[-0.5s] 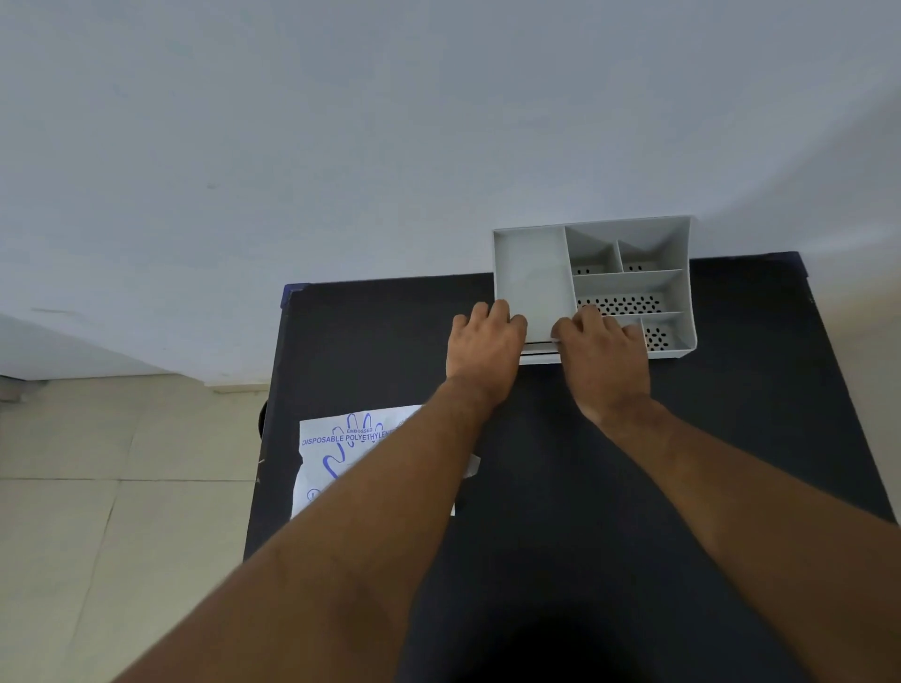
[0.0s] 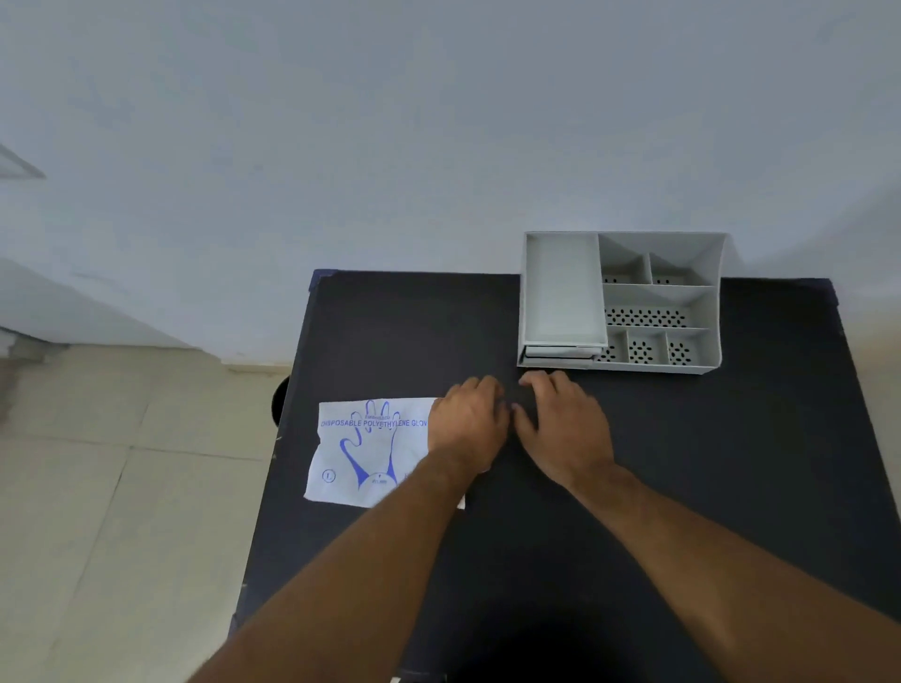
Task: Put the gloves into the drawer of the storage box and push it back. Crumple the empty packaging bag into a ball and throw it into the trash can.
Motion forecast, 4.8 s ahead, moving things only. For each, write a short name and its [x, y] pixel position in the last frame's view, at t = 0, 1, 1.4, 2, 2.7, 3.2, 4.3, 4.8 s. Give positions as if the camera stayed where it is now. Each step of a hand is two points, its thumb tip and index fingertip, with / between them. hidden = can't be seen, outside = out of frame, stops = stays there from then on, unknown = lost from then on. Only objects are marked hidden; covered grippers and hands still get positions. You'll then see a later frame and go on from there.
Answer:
white packaging bag with blue print: [386, 452] [332, 469] [312, 456] [233, 507] [17, 640] outside [61, 397] [217, 377]
left hand: [503, 395]/[496, 392] [359, 462]/[360, 455] [332, 453]/[328, 419] [280, 470]/[291, 438] [124, 560]/[137, 525] [11, 563]/[22, 520] [126, 406]/[134, 395] [218, 384]/[223, 382]
right hand: [517, 409]/[524, 384] [345, 445]/[374, 413] [351, 431]/[341, 420] [275, 503]/[266, 470] [136, 558]/[118, 548] outside/[2, 528] [113, 420]/[124, 392] [250, 389]/[259, 380]

